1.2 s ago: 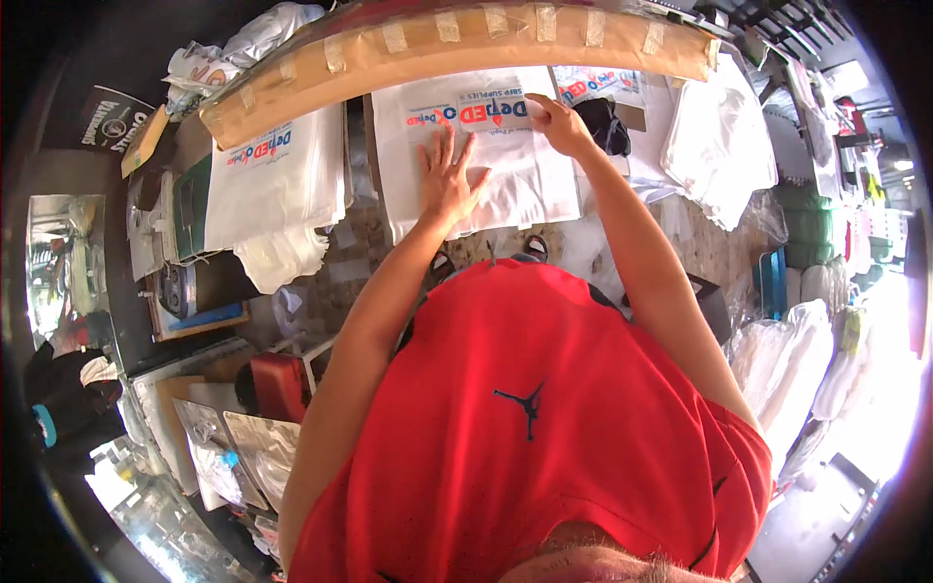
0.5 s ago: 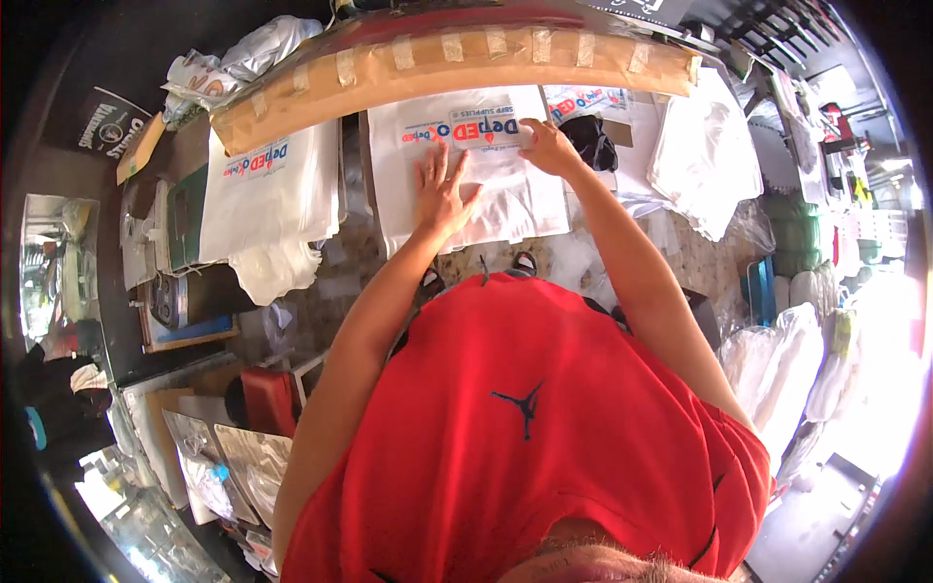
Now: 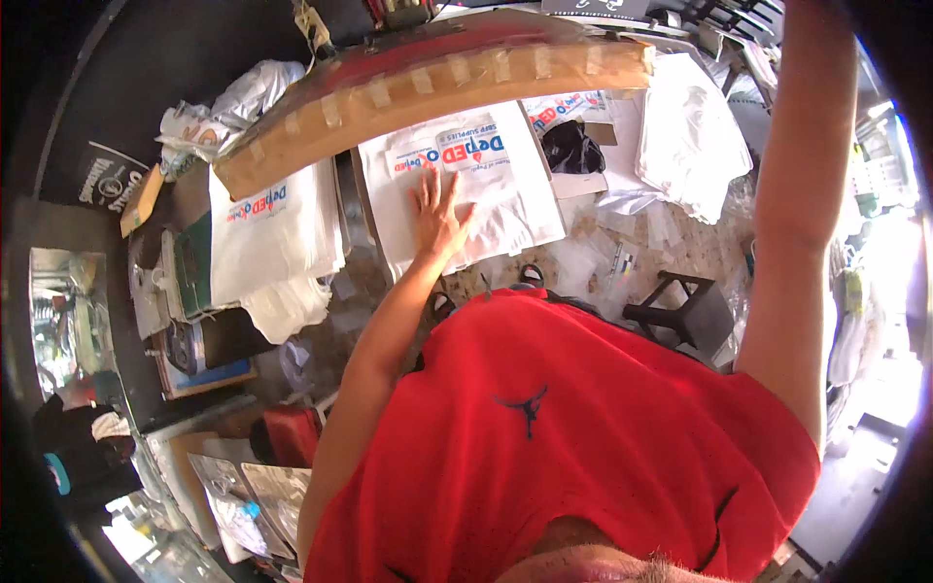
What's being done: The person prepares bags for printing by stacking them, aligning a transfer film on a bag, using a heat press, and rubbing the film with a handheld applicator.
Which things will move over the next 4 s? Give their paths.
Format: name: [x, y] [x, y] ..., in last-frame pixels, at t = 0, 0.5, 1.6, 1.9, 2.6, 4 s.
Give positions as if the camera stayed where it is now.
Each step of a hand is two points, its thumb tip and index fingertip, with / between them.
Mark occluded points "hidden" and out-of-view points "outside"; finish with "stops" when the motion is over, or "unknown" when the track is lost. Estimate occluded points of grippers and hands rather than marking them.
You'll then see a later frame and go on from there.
red heat press upper platen with handle: [430, 73] [422, 65] [446, 161] [438, 158] [431, 152] [431, 154]
right hand: outside outside [467, 253]/[460, 233] [448, 243]/[441, 220] [449, 219]/[453, 210] [453, 224]/[458, 220]

